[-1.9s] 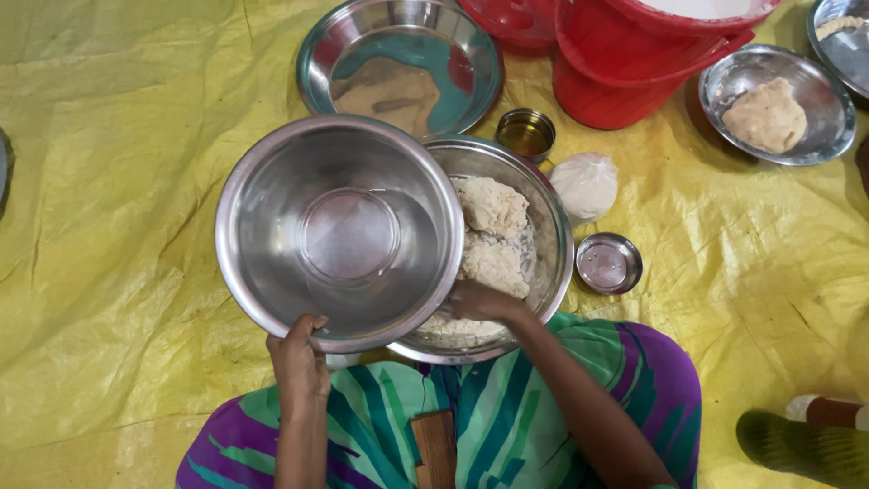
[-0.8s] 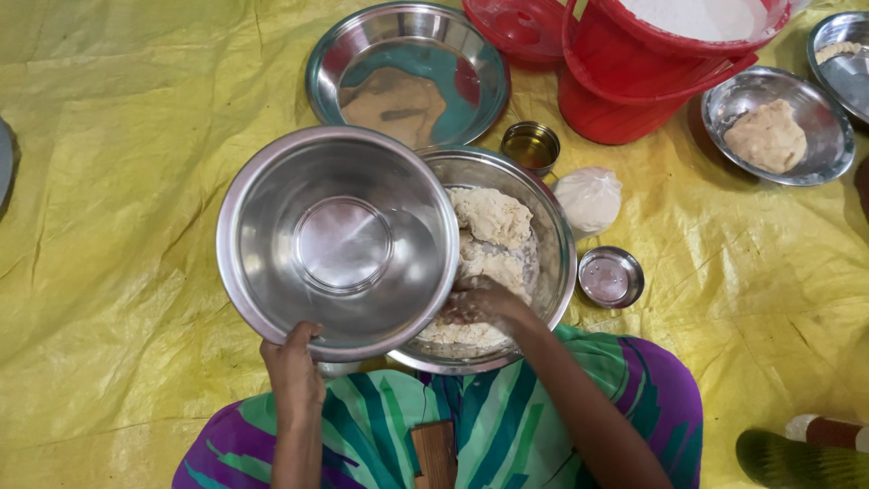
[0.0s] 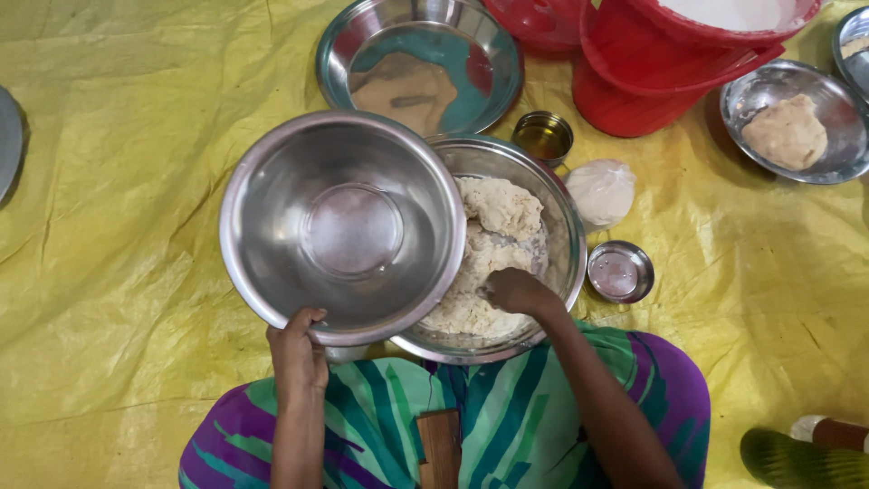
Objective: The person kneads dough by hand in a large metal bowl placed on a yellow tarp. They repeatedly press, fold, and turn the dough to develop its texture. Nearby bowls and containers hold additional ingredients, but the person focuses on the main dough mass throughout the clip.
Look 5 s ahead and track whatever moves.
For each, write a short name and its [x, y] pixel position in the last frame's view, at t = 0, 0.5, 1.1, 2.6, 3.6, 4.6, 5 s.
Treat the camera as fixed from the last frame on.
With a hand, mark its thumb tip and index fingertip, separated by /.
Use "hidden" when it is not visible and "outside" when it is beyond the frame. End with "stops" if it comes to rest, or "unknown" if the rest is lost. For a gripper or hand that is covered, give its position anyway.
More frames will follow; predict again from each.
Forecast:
steel water bowl: [342, 228] [289, 228] [350, 228] [241, 247] stops
large shaggy dough mass: [489, 258] [466, 268] [494, 254] [469, 252] stops
left hand: [317, 310]/[309, 299] [280, 310]/[271, 301] [324, 309]/[322, 300] [271, 286]/[284, 281] [388, 297]/[367, 278] [367, 294]/[357, 278] [371, 295]/[359, 276]
right hand: [476, 297]/[488, 302] [465, 266]/[463, 269] [440, 275]/[434, 270] [485, 293]/[471, 259] [411, 257]/[407, 228] [515, 293]/[521, 247] [500, 307]/[497, 270]

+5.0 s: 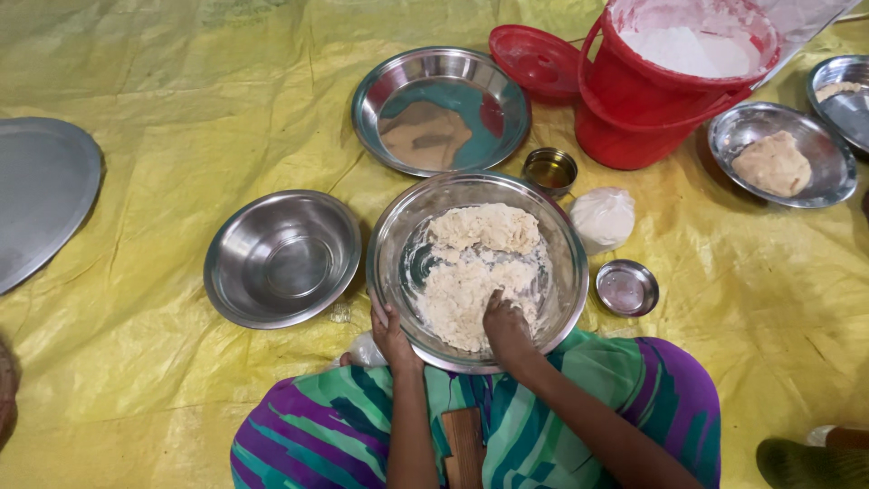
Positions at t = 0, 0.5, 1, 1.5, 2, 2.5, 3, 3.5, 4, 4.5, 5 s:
right hand: [505, 321]/[502, 286] [500, 294]/[506, 275] [439, 269]/[440, 249] [447, 348]/[431, 317] [494, 319]/[482, 268] [493, 299]/[510, 261] [524, 275]/[515, 247] [489, 286]/[503, 253] [421, 298]/[423, 261] [479, 328]/[471, 276] [499, 274]/[513, 241]

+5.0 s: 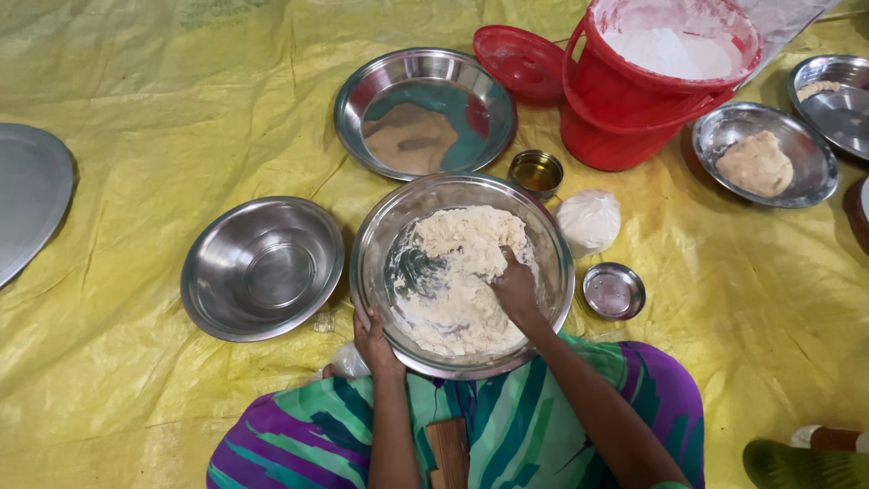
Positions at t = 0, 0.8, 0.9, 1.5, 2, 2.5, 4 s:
right hand: [486, 279]/[500, 246] [504, 294]/[491, 278] [498, 291]/[493, 277] [429, 315]/[429, 265] [430, 299]/[438, 279] [489, 294]/[504, 258] [468, 306]/[483, 257]

